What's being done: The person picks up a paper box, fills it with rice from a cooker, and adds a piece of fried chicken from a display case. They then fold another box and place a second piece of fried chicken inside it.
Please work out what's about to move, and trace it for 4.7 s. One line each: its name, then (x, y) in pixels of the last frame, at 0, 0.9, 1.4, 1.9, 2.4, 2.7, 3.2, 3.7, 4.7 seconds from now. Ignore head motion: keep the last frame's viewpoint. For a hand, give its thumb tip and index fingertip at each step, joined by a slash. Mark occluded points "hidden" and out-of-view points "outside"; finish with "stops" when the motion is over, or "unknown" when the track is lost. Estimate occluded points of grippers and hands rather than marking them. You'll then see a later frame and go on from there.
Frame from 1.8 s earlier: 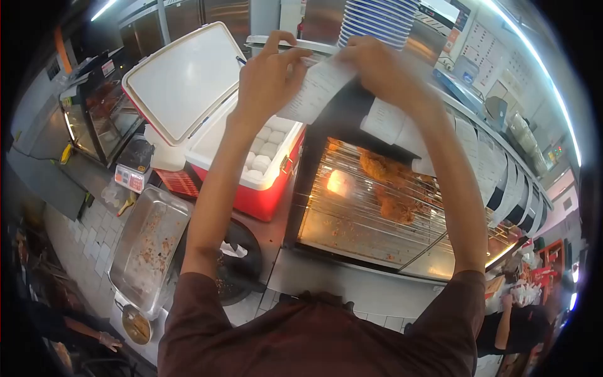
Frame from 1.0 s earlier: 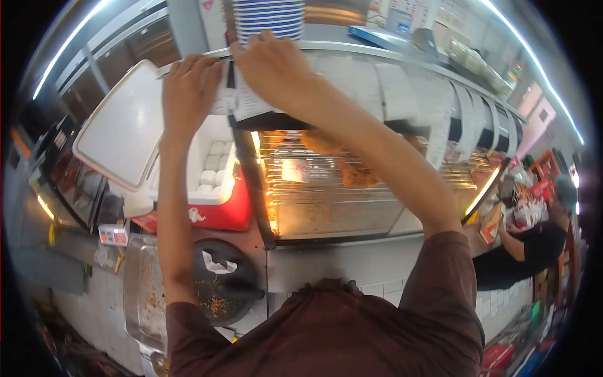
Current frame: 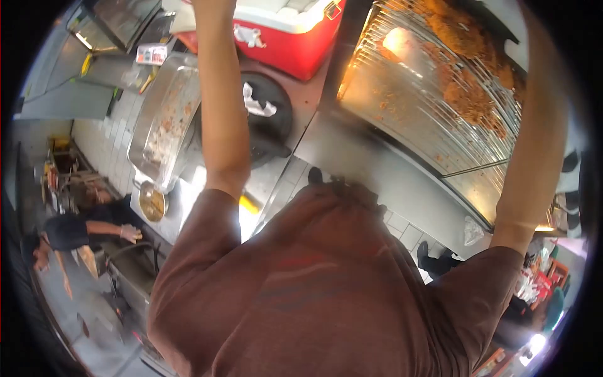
left hand: outside (159, 181)/(160, 195) (166, 171)/(166, 176) (288, 147)/(275, 142) (389, 196)/(393, 183) (399, 211)/(406, 201) (439, 209)/(440, 204) (431, 219)/(435, 201) (397, 200)/(395, 183)

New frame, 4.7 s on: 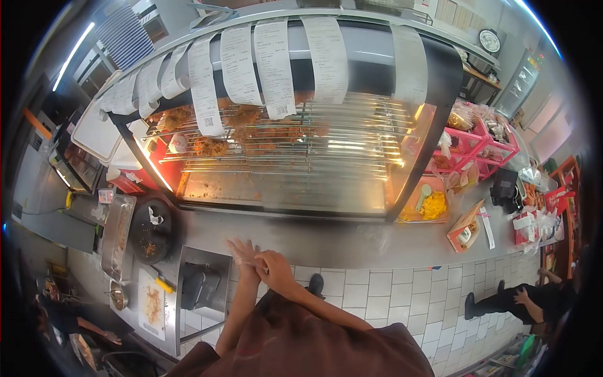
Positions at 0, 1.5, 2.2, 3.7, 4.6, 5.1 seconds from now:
left hand: (226, 246)/(240, 237) (263, 246)/(271, 243) (306, 275)/(304, 270) (335, 315)/(331, 311) (344, 290)/(343, 288) (362, 284)/(360, 284)
right hand: (258, 265)/(259, 260) (260, 299)/(266, 303) (328, 347)/(328, 348) (329, 340)/(327, 340) (335, 313)/(332, 311) (378, 260)/(376, 264)

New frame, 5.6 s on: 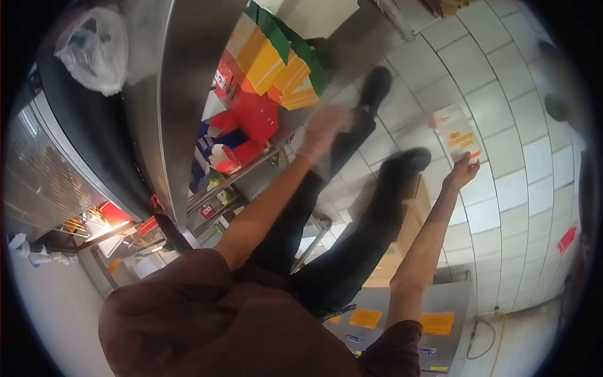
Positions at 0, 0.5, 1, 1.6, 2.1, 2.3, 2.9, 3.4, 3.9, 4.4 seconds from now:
white paper box with orange lettering: (457, 135) (285, 218) (265, 217) (275, 202) (274, 200) (274, 200) (263, 224) (228, 252) (195, 355) outside
red paper rice box: hidden hidden (240, 161) (248, 152) (247, 150) (243, 152) (228, 159) (239, 174) (269, 254) (331, 342)
stack of red paper boxes: (224, 156) (224, 156) (210, 142) (235, 138) (235, 138) (235, 138) (235, 138) hidden hidden hidden
left hand: (342, 117)/(346, 116) (227, 168)/(226, 165) (208, 160)/(206, 158) (245, 157)/(239, 151) (240, 158)/(234, 153) (232, 155)/(230, 153) (217, 158)/(218, 160) (218, 177)/(219, 174) (246, 248)/(259, 237) outside
right hand: (469, 151)/(472, 151) (342, 153)/(346, 152) (294, 177)/(299, 177) (303, 169)/(307, 171) (307, 168)/(311, 171) (310, 168)/(314, 170) (314, 176)/(320, 177) (303, 194)/(313, 197) (249, 308)/(277, 300) (317, 359)/(356, 347)

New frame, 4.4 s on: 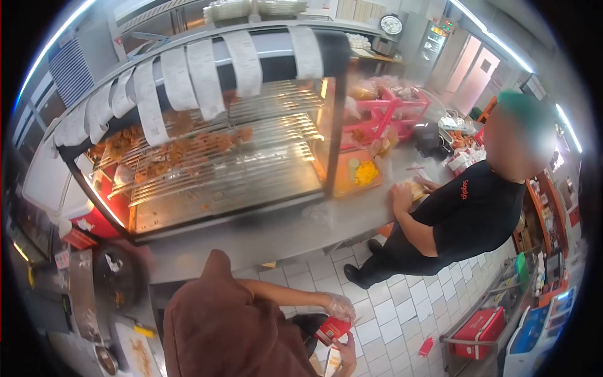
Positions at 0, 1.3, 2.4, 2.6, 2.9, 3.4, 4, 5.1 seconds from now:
white paper box with orange lettering: (334, 363) (505, 279) (520, 186) (517, 176) (511, 163) (494, 133) (460, 94) (357, 55)
red paper rice box: (334, 329) (508, 267) (517, 169) (512, 160) (503, 150) (487, 120) (459, 90) (403, 63)
left hand: (348, 322)/(350, 325) (499, 233)/(496, 233) (519, 167)/(513, 165) (514, 161)/(509, 161) (506, 154)/(504, 157) (488, 121)/(486, 123) (465, 91)/(459, 90) (405, 60)/(405, 63)
right hand: (332, 340)/(344, 329) (511, 265)/(512, 268) (521, 173)/(518, 170) (517, 164)/(514, 162) (508, 152)/(505, 148) (491, 123)/(489, 119) (462, 90)/(456, 87) (357, 56)/(357, 57)

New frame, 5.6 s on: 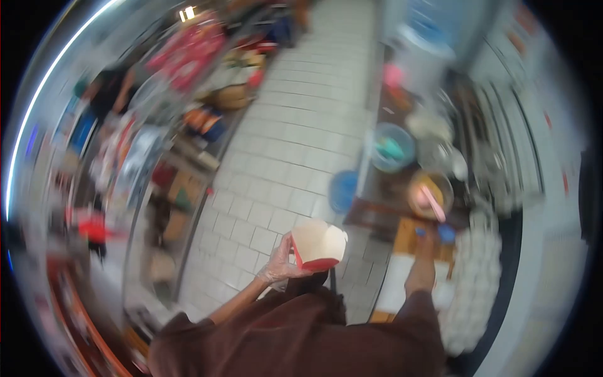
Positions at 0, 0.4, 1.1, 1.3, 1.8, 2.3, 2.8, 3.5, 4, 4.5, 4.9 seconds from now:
red paper rice box: (318, 247) (389, 261) (420, 356) (420, 357) (428, 357) (433, 348) (433, 344) (434, 337) (433, 340) outside outside
blue plastic rice scoop: (443, 234) (453, 283) outside outside outside outside outside outside outside outside outside
left hand: (311, 274)/(301, 233) (375, 277)/(387, 258) (401, 360)/(427, 343) (401, 364)/(426, 346) (409, 363)/(431, 349) (414, 355)/(437, 338) (413, 352)/(436, 332) (415, 346)/(438, 325) (414, 348)/(437, 328) outside outside
right hand: (428, 223)/(425, 226) (435, 299)/(440, 294) outside outside outside outside outside outside outside outside outside

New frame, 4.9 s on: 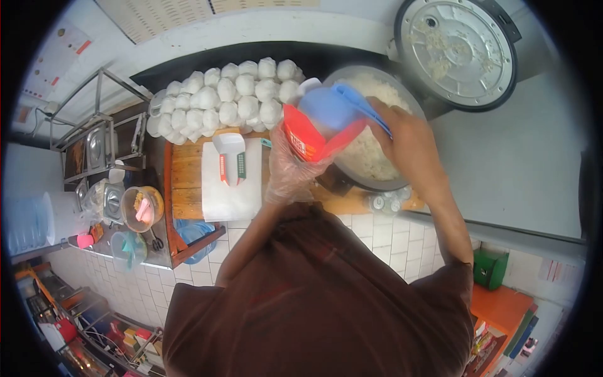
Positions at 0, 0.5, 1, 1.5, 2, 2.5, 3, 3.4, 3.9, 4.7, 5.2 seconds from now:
white paper box with orange lettering: (231, 157) (231, 157) (231, 157) (233, 157) (224, 265) (326, 338) outside outside outside outside outside
red paper rice box: (318, 132) (287, 141) (177, 214) (196, 304) (328, 374) (420, 374) outside outside outside outside outside
blue plastic rice scoop: (334, 107) (320, 105) (261, 165) (294, 174) hidden hidden hidden hidden hidden hidden hidden
left hand: (341, 157)/(304, 114) (302, 163)/(259, 135) (200, 219)/(168, 221) (207, 291)/(192, 305) (332, 362)/(341, 375) (415, 373)/(426, 369) outside/(441, 375) outside outside outside outside
right hand: (374, 122)/(374, 102) (358, 115)/(346, 84) (274, 174)/(279, 171) (240, 135)/(247, 121) (223, 256)/(220, 246) (328, 344)/(321, 343) outside outside outside outside outside

